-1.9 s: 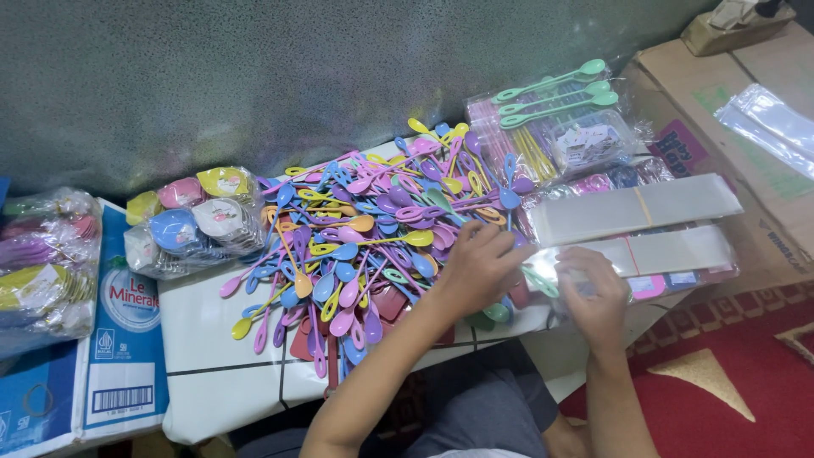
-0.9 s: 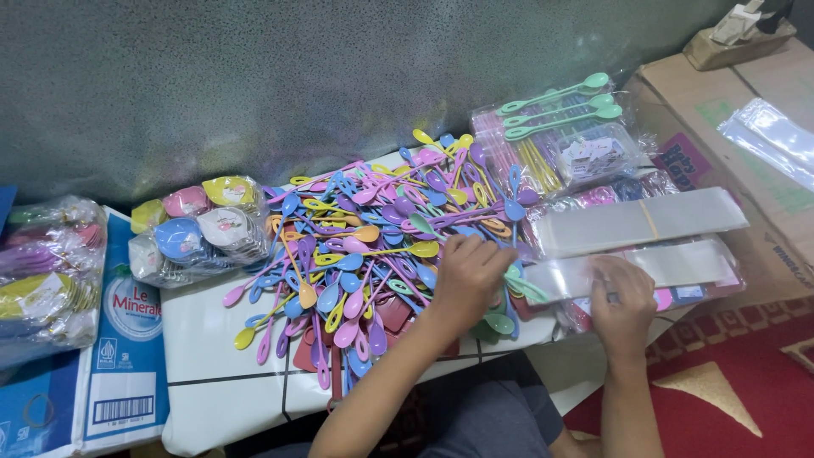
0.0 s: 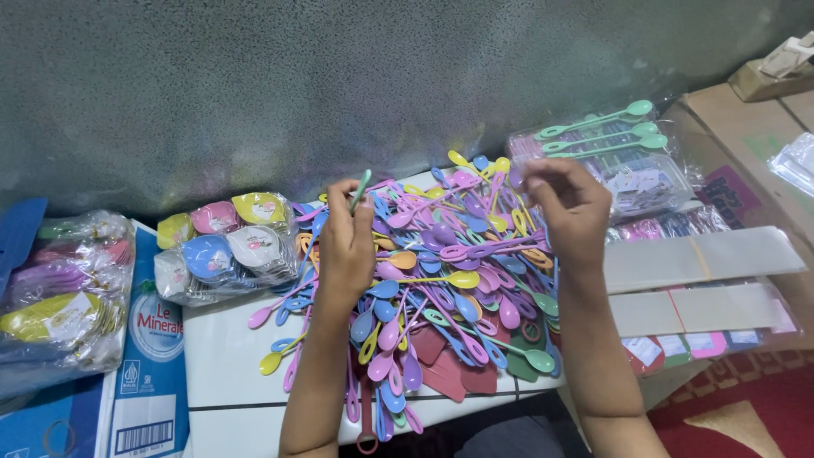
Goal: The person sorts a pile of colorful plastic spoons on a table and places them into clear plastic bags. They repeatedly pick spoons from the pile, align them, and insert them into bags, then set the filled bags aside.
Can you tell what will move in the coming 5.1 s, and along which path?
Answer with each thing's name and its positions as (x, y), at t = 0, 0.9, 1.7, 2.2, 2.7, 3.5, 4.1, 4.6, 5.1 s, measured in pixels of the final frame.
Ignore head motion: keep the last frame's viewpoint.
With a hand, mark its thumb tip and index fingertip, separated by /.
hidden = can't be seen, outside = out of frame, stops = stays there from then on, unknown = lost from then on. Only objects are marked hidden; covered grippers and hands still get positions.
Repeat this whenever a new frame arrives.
mint green plastic spoon: (357, 195) (409, 228) (455, 214) (443, 252) (511, 246) (518, 226) (525, 228) stops
clear plastic sleeve: (452, 193) (411, 213) (403, 225) (363, 251) (366, 218) (385, 177) (385, 178) (383, 183) (377, 185)
left hand: (366, 202)/(363, 192) (410, 216)/(405, 205) (408, 229)/(396, 228) (266, 221)/(259, 226) (244, 208)/(240, 206) (285, 195)/(280, 185) (285, 192)/(292, 192) (282, 190)/(294, 202) (268, 189)/(290, 206)
right hand: (531, 180)/(531, 167) (410, 197)/(415, 207) (405, 225)/(404, 207) (402, 254)/(398, 245) (460, 226)/(450, 211) (482, 174)/(484, 160) (484, 173)/(484, 167) (481, 170)/(480, 173) (465, 165)/(465, 180)

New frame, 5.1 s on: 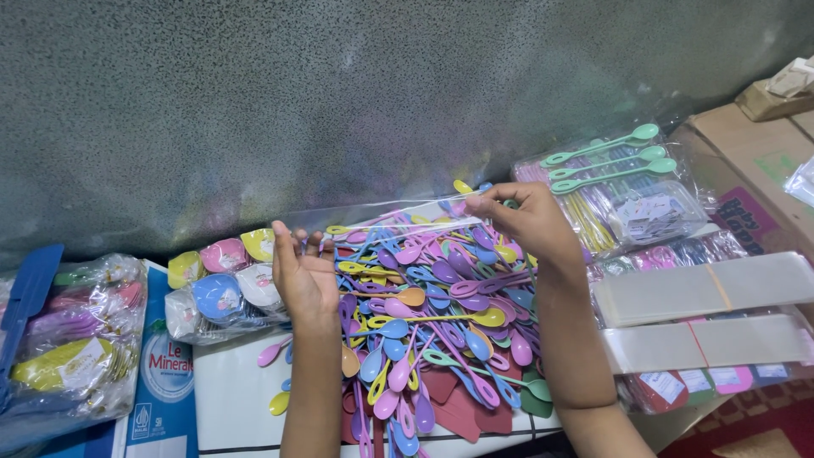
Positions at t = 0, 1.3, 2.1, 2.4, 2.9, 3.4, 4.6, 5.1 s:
mint green plastic spoon: (530, 260) (510, 237) (520, 189) (517, 176) (487, 181) (429, 198) (366, 222) (357, 228)
clear plastic sleeve: (380, 220) (398, 217) (375, 217) (373, 218) (372, 219) (368, 217) (363, 219) (359, 222)
left hand: (273, 227)/(294, 242) (371, 230)/(365, 213) (359, 224)/(354, 208) (357, 224)/(350, 208) (362, 224)/(354, 208) (351, 221)/(343, 207) (361, 225)/(350, 208) (368, 226)/(356, 209)
right hand: (467, 199)/(468, 213) (512, 182)/(490, 162) (581, 140)/(585, 139) (609, 137)/(607, 138) (564, 140)/(567, 142) (508, 173)/(502, 167) (465, 173)/(446, 195) (457, 175)/(435, 198)

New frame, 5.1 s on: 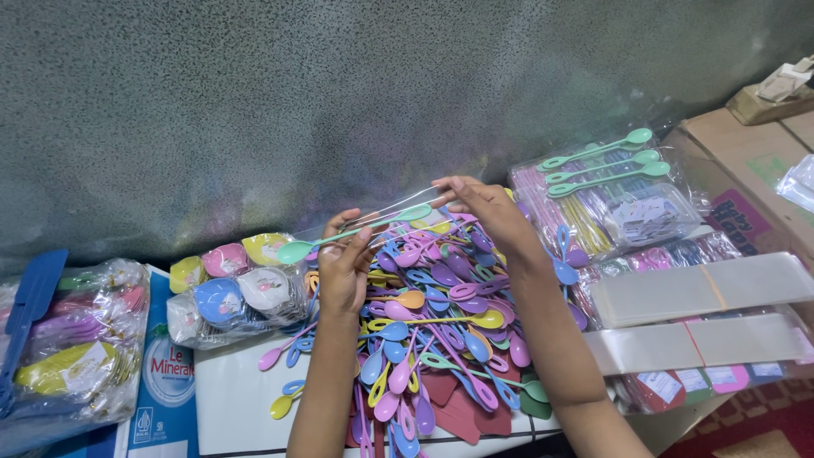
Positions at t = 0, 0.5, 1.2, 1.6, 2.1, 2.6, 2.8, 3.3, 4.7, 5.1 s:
mint green plastic spoon: (356, 232) (341, 236) (332, 236) (347, 235) (423, 270) (431, 259) (433, 238) (444, 214) (592, 145) (592, 148)
clear plastic sleeve: (357, 226) (350, 230) (346, 229) (358, 236) (427, 280) (431, 269) (430, 248) (439, 223) (588, 146) (587, 149)
left hand: (366, 230)/(355, 213) (369, 231)/(358, 214) (360, 229)/(351, 218) (381, 236)/(378, 226) (446, 304)/(455, 290) (442, 296)/(449, 278) (433, 282)/(435, 264) (414, 264)/(413, 239) (401, 248)/(405, 238) (409, 254)/(412, 246)
right hand: (453, 180)/(433, 203) (449, 181)/(420, 210) (443, 214)/(446, 221) (451, 200)/(450, 199) (423, 206)/(418, 209) (443, 197)/(442, 197) (458, 182)/(457, 183) (481, 162)/(480, 166) (618, 154)/(627, 147) (519, 134)/(516, 138)

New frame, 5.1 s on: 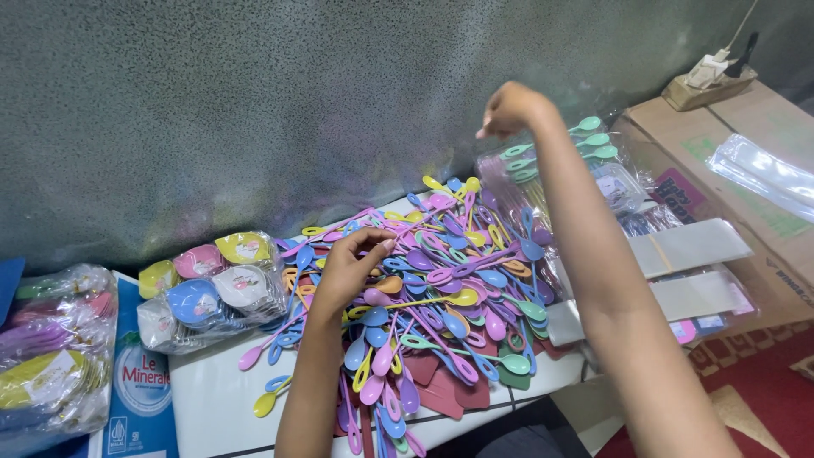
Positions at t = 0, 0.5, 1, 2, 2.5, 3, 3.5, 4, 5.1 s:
mint green plastic spoon: hidden hidden (440, 231) (383, 222) (376, 214) (390, 202) (399, 212) stops
left hand: (391, 246)/(394, 237) (388, 238)/(391, 231) (397, 239)/(399, 232) (338, 219)/(336, 214) (306, 218)/(304, 214) (331, 223)/(322, 212) (341, 224)/(336, 229) stops
right hand: (486, 128)/(484, 132) (460, 258)/(469, 254) (459, 240)/(465, 236) (399, 225)/(396, 223) (439, 204)/(431, 197) (452, 192)/(448, 179) (440, 201)/(448, 193) (445, 193)/(442, 191) (452, 186)/(444, 183)

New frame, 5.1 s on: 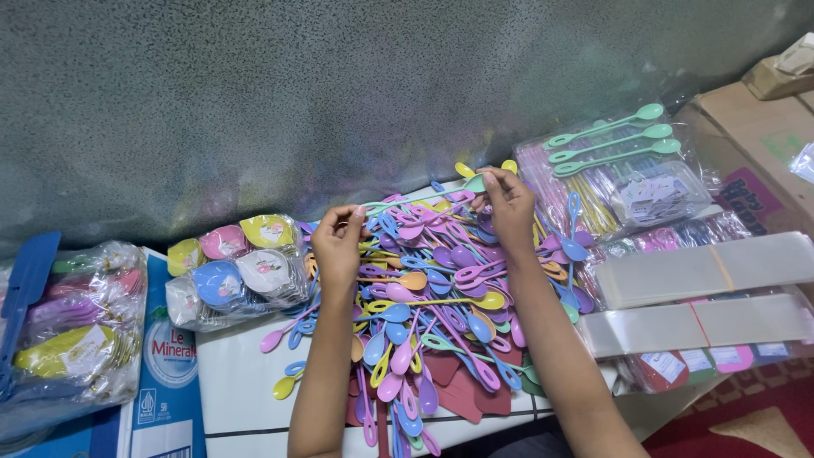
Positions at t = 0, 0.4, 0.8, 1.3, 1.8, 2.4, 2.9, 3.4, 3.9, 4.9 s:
mint green plastic spoon: (424, 197) (423, 197) (421, 205) (427, 208) (425, 215) (435, 217) (428, 209) (434, 246) (442, 254) (423, 227)
left hand: (361, 210)/(359, 211) (362, 208)/(355, 194) (389, 223)/(382, 212) (393, 227)/(381, 221) (397, 227)/(392, 228) (403, 228)/(406, 219) (401, 228)/(394, 223) (361, 220)/(415, 228) (429, 254)/(423, 226) (405, 236)/(399, 235)
right hand: (488, 175)/(479, 170) (488, 175)/(479, 168) (482, 176)/(474, 169) (445, 201)/(475, 180) (454, 197)/(458, 196) (480, 179)/(452, 202) (440, 210)/(432, 203) (469, 201)/(450, 206) (466, 206)/(452, 216) (449, 217)/(443, 207)

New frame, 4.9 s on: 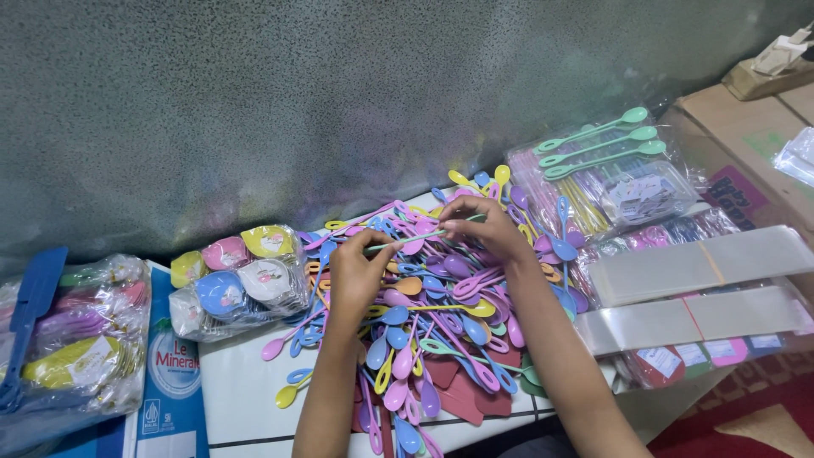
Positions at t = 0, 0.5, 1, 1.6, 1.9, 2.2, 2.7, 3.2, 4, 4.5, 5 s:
mint green plastic spoon: (421, 237) (401, 214) (384, 218) (464, 281) (464, 279) (526, 301) (542, 300) (443, 263) (299, 220) (263, 224) (384, 231)
clear plastic sleeve: hidden hidden hidden (659, 293) (659, 293) (649, 291) (650, 291) (647, 291) (421, 212) (383, 192) (408, 210)
left hand: (403, 246)/(398, 244) (375, 221)/(374, 214) (393, 207)/(410, 207) (460, 261)/(477, 247) (466, 267)/(479, 256) (534, 289)/(543, 288) (554, 286)/(551, 294) (456, 263)/(465, 258) (336, 204)/(341, 212) (298, 205)/(299, 210) (408, 213)/(400, 202)
right hand: (445, 226)/(440, 216) (447, 195)/(442, 195) (485, 215)/(484, 189) (566, 301)/(568, 293) (572, 313)/(575, 303) (566, 300)/(573, 294) (573, 312)/(593, 287) (578, 288)/(579, 286) (518, 201)/(522, 193) (474, 179)/(477, 177) (419, 210)/(422, 204)

